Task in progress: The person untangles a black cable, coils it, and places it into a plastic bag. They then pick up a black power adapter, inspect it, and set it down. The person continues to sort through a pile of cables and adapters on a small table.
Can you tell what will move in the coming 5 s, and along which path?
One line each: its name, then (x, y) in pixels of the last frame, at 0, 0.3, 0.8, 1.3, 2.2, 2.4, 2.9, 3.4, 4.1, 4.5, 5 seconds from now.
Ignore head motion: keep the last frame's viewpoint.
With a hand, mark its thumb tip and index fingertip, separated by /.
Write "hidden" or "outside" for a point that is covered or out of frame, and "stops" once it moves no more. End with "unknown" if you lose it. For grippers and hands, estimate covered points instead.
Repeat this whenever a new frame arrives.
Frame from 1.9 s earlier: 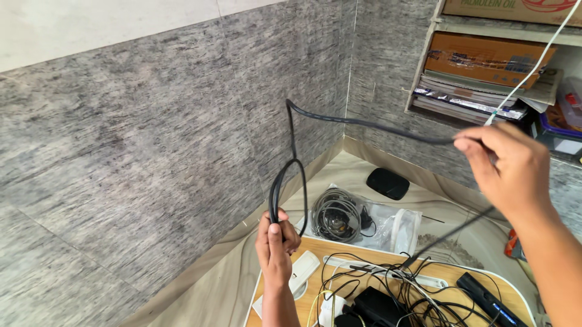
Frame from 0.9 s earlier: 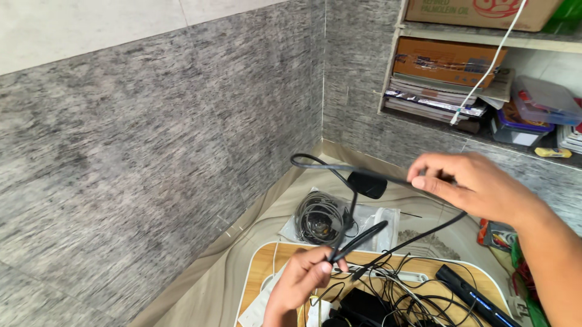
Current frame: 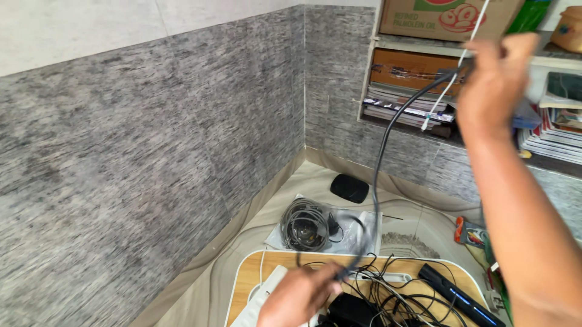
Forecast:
thick black HDMI cable: (375, 209) (377, 235) (261, 196) (390, 238) (250, 181) (256, 179) (235, 206) (201, 224) (227, 187) (257, 178) (311, 215)
left hand: (339, 287)/(337, 279) (284, 324)/(297, 318) (199, 247)/(211, 236) (293, 283)/(309, 292) (206, 247)/(216, 239) (220, 240)/(230, 233) (178, 267)/(184, 256) (156, 289)/(159, 277) (198, 249)/(205, 235) (234, 227)/(240, 219) (282, 217)/(289, 213)
right hand: (480, 59)/(466, 49) (376, 147)/(374, 139) (407, 179)/(410, 168) (479, 65)/(456, 56) (404, 78)/(387, 78) (410, 60)/(396, 60) (360, 213)/(368, 223) (380, 246)/(366, 218) (384, 205)/(363, 204) (380, 197)/(368, 193) (367, 270)/(366, 267)

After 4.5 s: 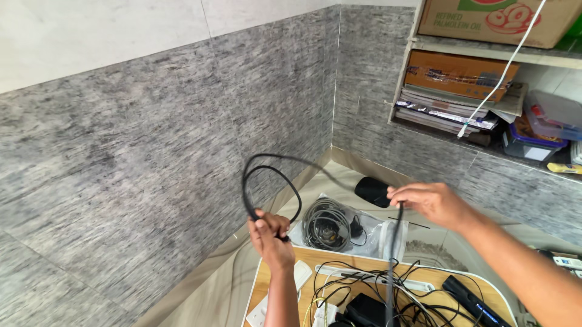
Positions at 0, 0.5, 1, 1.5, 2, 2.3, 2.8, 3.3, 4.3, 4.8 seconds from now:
thick black HDMI cable: (282, 177) (332, 217) (390, 248) (418, 250) (395, 252) (380, 259) (383, 231) (366, 194) (338, 194) (348, 216)
left hand: (258, 222)/(264, 214) (304, 216)/(311, 213) (361, 253)/(372, 258) (381, 279)/(380, 281) (351, 264)/(351, 277) (337, 251)/(338, 267) (333, 219)/(336, 241) (317, 187)/(315, 208) (275, 193)/(292, 210) (288, 225)/(304, 238)
right hand: (403, 206)/(391, 200) (385, 276)/(384, 273) (411, 266)/(407, 260) (407, 227)/(404, 225) (445, 204)/(397, 216) (426, 252)/(396, 241) (427, 238)/(428, 215) (418, 205)/(415, 203) (375, 267)/(376, 253) (373, 274)/(387, 266)

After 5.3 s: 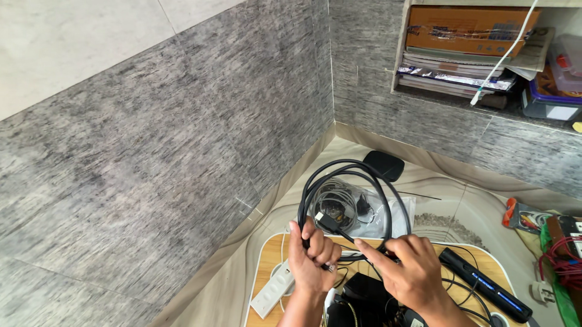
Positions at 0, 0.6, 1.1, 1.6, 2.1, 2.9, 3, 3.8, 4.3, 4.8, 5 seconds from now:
thick black HDMI cable: (350, 209) (365, 211) (361, 218) (359, 227) (362, 226) (398, 232) (398, 231) (364, 228) (372, 254) (363, 246) (366, 253)
left hand: (288, 223)/(308, 236) (302, 220)/(319, 238) (298, 218)/(311, 237) (289, 221)/(299, 241) (295, 222)/(307, 241) (394, 283)/(394, 277) (397, 281)/(393, 272) (347, 241)/(348, 256) (306, 236)/(310, 263) (300, 231)/(305, 254) (303, 236)/(307, 259)
right hand: (381, 257)/(360, 242) (361, 281)/(364, 272) (370, 290)/(357, 285) (408, 280)/(408, 257) (494, 227)/(476, 237) (401, 262)/(385, 254) (399, 258)/(389, 264) (410, 281)/(397, 274) (451, 231)/(444, 230) (421, 260)/(419, 250) (417, 252)/(418, 245)

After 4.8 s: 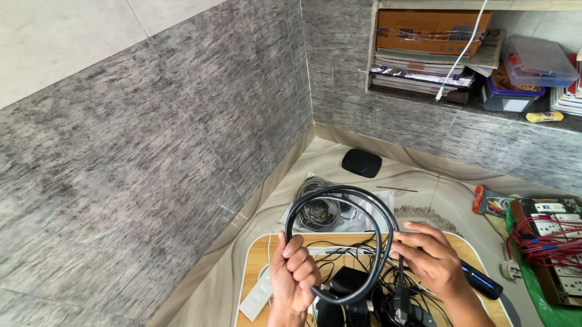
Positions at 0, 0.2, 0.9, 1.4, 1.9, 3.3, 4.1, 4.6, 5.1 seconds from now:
thick black HDMI cable: (342, 243) (345, 249) (349, 241) (348, 237) (358, 239) (363, 243) (382, 246) (396, 221) (389, 253)
left hand: (280, 233)/(286, 255) (283, 237)/(288, 261) (291, 230)/(300, 250) (291, 226)/(300, 246) (298, 228)/(309, 249) (304, 243)/(317, 264) (337, 238)/(344, 237) (354, 214)/(361, 226) (364, 226)/(369, 228)
right hand: (397, 252)/(394, 243) (393, 244)/(393, 238) (383, 258)/(401, 235) (390, 270)/(383, 244) (375, 295)/(377, 278) (389, 297)/(426, 251) (426, 246)/(423, 234) (457, 230)/(443, 216) (421, 248)/(407, 235)

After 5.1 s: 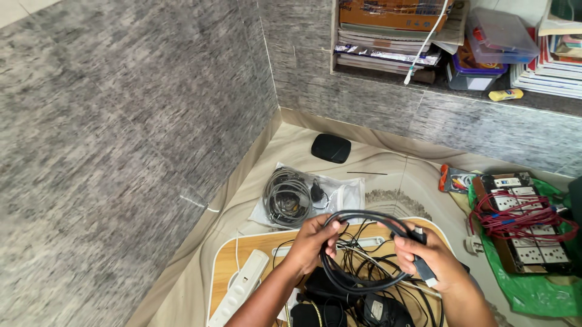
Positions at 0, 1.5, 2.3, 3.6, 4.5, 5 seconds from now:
thick black HDMI cable: (368, 250) (374, 265) (405, 177) (311, 200) (321, 198) (321, 198)
clear plastic bag of cables: (308, 199) (308, 199) (308, 196) (313, 193) (331, 201) (326, 190)
left hand: (341, 224)/(346, 224) (330, 220)/(330, 237) (352, 207)/(352, 199) (347, 203)/(354, 173) (332, 206)/(329, 182) (327, 210)/(324, 187)
right hand: (400, 242)/(385, 228) (392, 231)/(382, 222) (438, 167)/(428, 171) (322, 193)/(325, 189) (377, 194)/(380, 194) (368, 198)/(373, 183)

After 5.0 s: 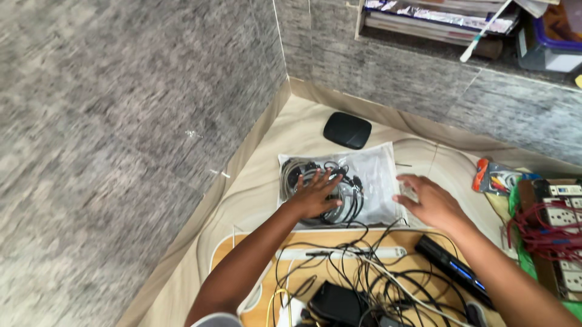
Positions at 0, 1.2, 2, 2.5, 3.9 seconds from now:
black computer mouse with label: (389, 322) (389, 322) (389, 322) (389, 322) outside
left hand: (341, 205)/(340, 176) outside/(290, 298) (259, 323)/(254, 301) (252, 305)/(251, 288) outside
right hand: (393, 197)/(400, 177) (398, 320)/(396, 292) (391, 323)/(388, 294) (397, 324)/(393, 297) outside/(397, 295)

